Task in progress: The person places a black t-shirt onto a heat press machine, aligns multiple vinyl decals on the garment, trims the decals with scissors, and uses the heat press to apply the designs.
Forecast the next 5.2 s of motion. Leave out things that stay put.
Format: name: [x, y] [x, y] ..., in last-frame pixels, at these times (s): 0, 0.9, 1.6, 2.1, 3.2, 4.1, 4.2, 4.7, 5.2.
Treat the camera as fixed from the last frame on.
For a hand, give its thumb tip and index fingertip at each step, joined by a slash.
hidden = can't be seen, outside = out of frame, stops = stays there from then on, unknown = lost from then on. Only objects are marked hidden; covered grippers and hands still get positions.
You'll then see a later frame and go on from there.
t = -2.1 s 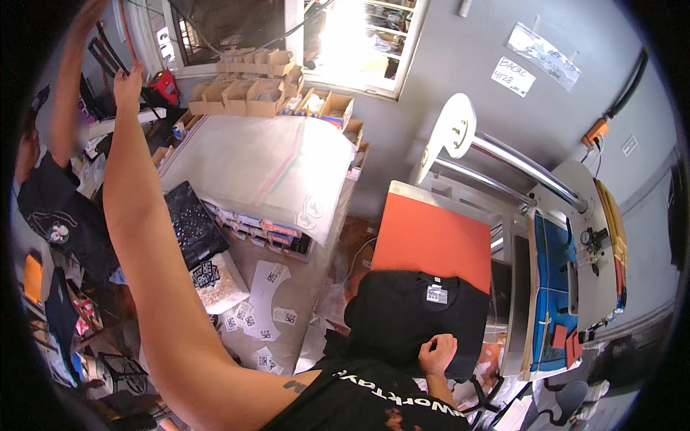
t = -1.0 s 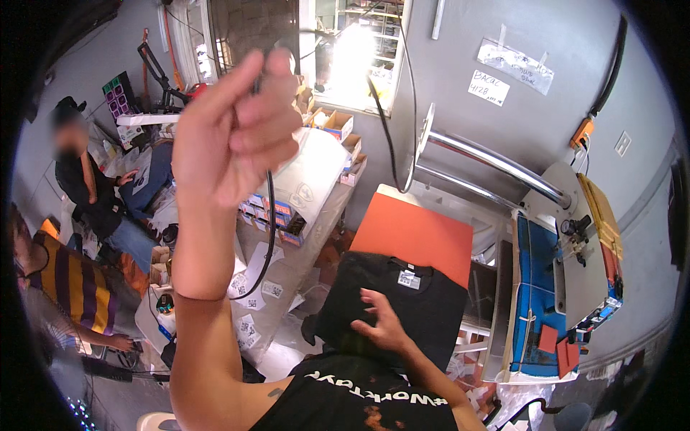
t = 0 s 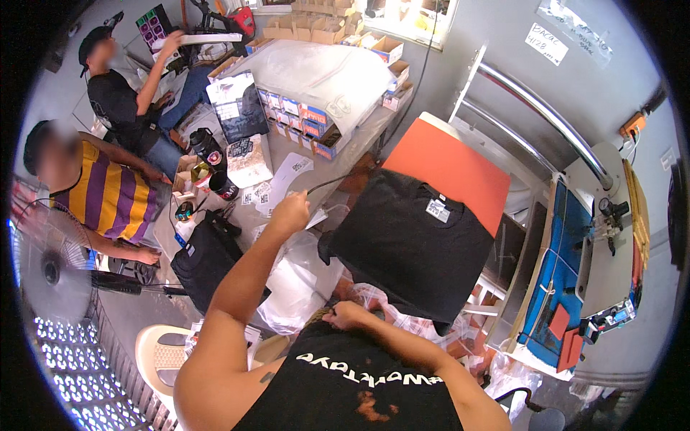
black power cable: [340, 180] [397, 139] [391, 138] [383, 161] [381, 166] [425, 68] stops
left hand: [308, 199]/[306, 190] [323, 231]/[312, 217] [330, 242]/[326, 226] [330, 238]/[329, 227] [333, 241]/[333, 228] [324, 235]/[316, 230] [323, 241]/[314, 236] [337, 283]/[337, 287] [360, 172]/[360, 168]
right hand: [322, 317]/[335, 320] [347, 259]/[344, 260] [343, 247]/[340, 248] [343, 250]/[340, 251] [344, 248]/[341, 250] [337, 258]/[336, 260] [335, 283]/[339, 282] [438, 347]/[438, 351] [494, 271]/[495, 268]

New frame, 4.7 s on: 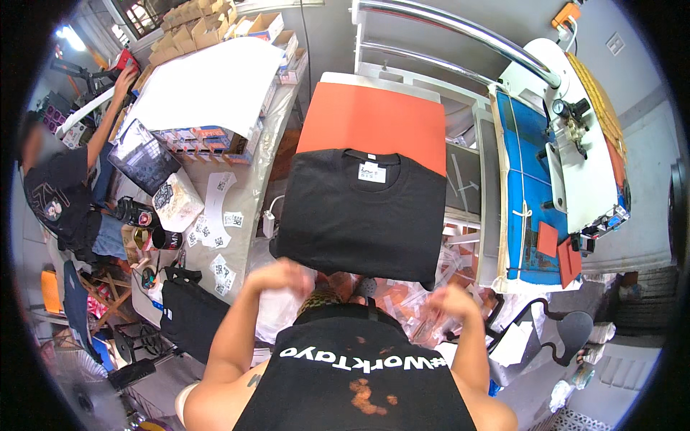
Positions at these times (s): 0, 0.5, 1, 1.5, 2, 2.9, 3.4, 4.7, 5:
black t-shirt: [362, 213] [361, 218] [375, 161] [370, 177] [366, 174] [368, 170] [368, 170] [363, 184] [363, 187]
left hand: [304, 284]/[307, 287] [276, 167]/[275, 162] [224, 73]/[223, 71] [299, 72]/[297, 74] [297, 100]/[298, 92] [140, 136]/[131, 123] [181, 164]/[177, 156] [254, 217]/[260, 220] [252, 217]/[259, 220]
right hand: [431, 303]/[432, 305] [458, 209]/[458, 205] [556, 150]/[552, 140] [471, 104]/[472, 105] [434, 132]/[441, 119] [420, 197]/[432, 183] [419, 196]/[431, 182] [464, 242]/[457, 240] [466, 246]/[461, 242]

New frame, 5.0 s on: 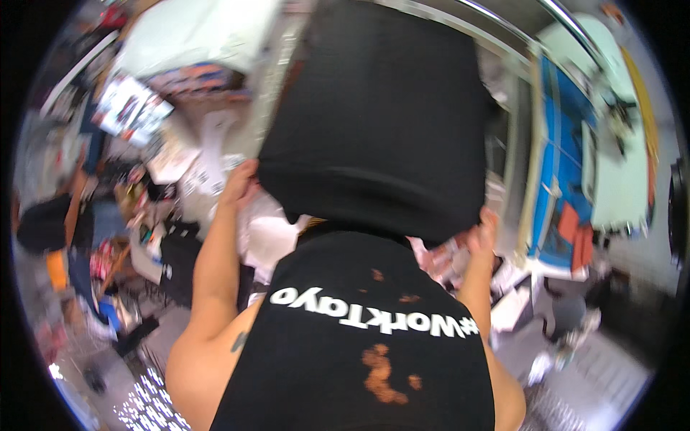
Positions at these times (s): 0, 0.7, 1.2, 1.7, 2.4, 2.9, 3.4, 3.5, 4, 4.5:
black t-shirt: [379, 127] [386, 119] [376, 116] [385, 128] [388, 114] [385, 119] [386, 122] [384, 123] [383, 122] [385, 112]
left hand: [254, 158]/[262, 160] [290, 133]/[309, 144] [285, 32]/[297, 36] [289, 38]/[298, 40] [396, 42]/[404, 30] [337, 20]/[348, 10] [296, 149]/[306, 150] [289, 157]/[299, 161] [271, 170]/[275, 172] [297, 151]/[296, 142]
right hand: [484, 206]/[479, 200] [468, 162]/[447, 165] [501, 106]/[492, 105] [505, 113]/[494, 117] [427, 45]/[432, 37] [468, 63]/[476, 57] [454, 196]/[442, 191] [463, 197]/[452, 190] [467, 204]/[460, 201] [583, 177]/[583, 172]

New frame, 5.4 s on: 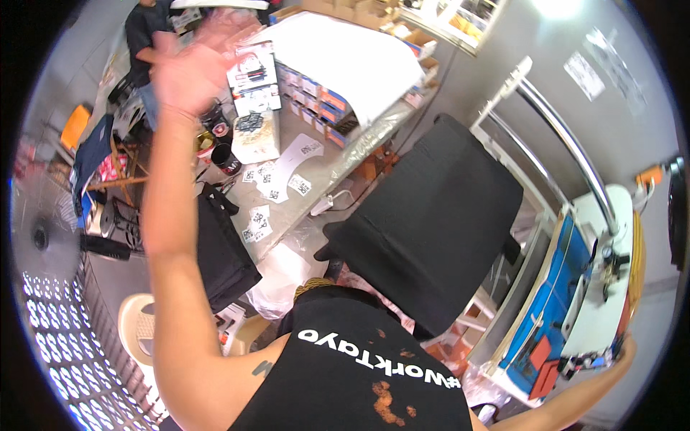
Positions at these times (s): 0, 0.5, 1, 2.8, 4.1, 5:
black-handled scissors: [623, 339] [632, 335] [599, 415] [553, 297] [427, 316] [430, 307]
checkered shield decal sheet: hidden hidden hidden [421, 152] [441, 218] [441, 220]
left hand: [198, 42]/[229, 21] [331, 83]/[333, 75] [372, 109]/[377, 99] [461, 240]/[476, 227] [435, 248]/[451, 232] [436, 281]/[446, 273]

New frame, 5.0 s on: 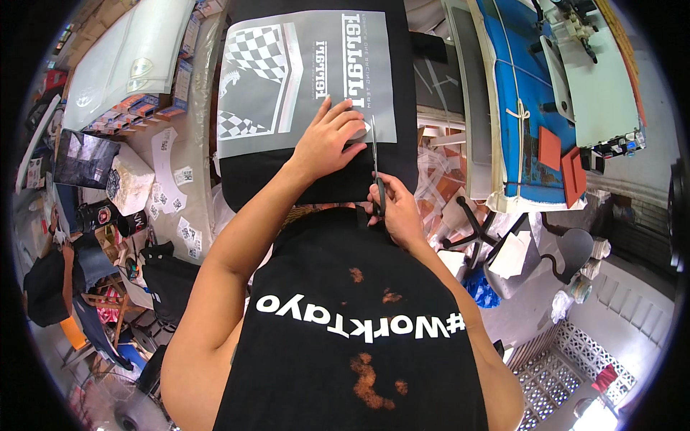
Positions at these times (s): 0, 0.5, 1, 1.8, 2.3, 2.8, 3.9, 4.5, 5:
black-handled scissors: [376, 175] [378, 159] [380, 145] [382, 116] [384, 108] [386, 88] [358, 177] [358, 173] [359, 154]
checkered shield decal sheet: [306, 82] [307, 91] [306, 97] [304, 101] [302, 104] [302, 106] [301, 79] [300, 81] [301, 87]
left hand: [359, 143]/[362, 127] [360, 150]/[370, 143] [362, 156]/[370, 149] [356, 165]/[366, 158] [356, 174]/[364, 168] [349, 179]/[359, 172] [326, 125]/[325, 98] [341, 143]/[342, 126] [342, 146]/[348, 141]
right hand: [370, 187]/[371, 177] [373, 167]/[369, 166] [373, 159]/[370, 156] [379, 127]/[374, 125] [379, 110]/[375, 113] [379, 89]/[378, 93] [352, 189]/[354, 178] [351, 187]/[354, 177] [351, 168]/[351, 166]

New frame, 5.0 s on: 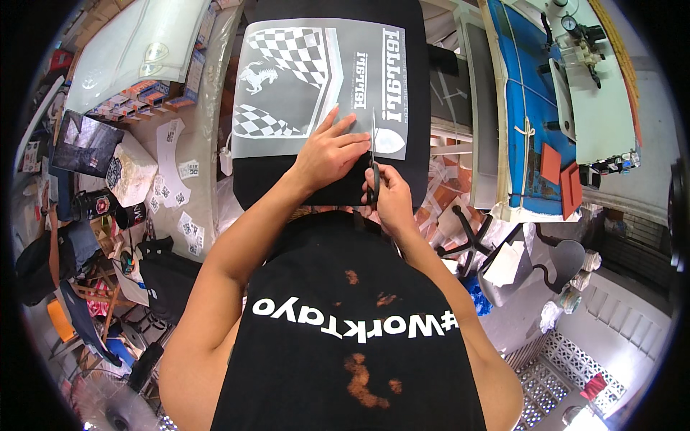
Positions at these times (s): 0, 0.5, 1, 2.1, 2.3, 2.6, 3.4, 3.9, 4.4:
black-handled scissors: [374, 159] [378, 141] [382, 118] [372, 68] [372, 65] [372, 63] [360, 70] [333, 83] [419, 165]
checkered shield decal sheet: [319, 88] [319, 94] [307, 101] [180, 232] [186, 270] [181, 283] [149, 250] stops
Ferrari lettering decal strip: hidden hidden [398, 95] [386, 111] [383, 106] [385, 106] [370, 103] [351, 100] [334, 75]
left hand: [359, 151]/[365, 146] [362, 156]/[369, 147] [358, 165]/[367, 157] [185, 331]/[180, 323] [194, 350]/[192, 352] [166, 334]/[159, 342] [74, 111]/[67, 119] [71, 96]/[61, 101] [367, 133]/[375, 101]
right hand: [367, 173]/[365, 171] [374, 156]/[370, 148] [377, 124]/[372, 122] [370, 89]/[387, 61] [369, 86]/[385, 59] [373, 89]/[388, 61] [357, 98]/[377, 66] [347, 106]/[347, 69] [406, 177]/[411, 164]

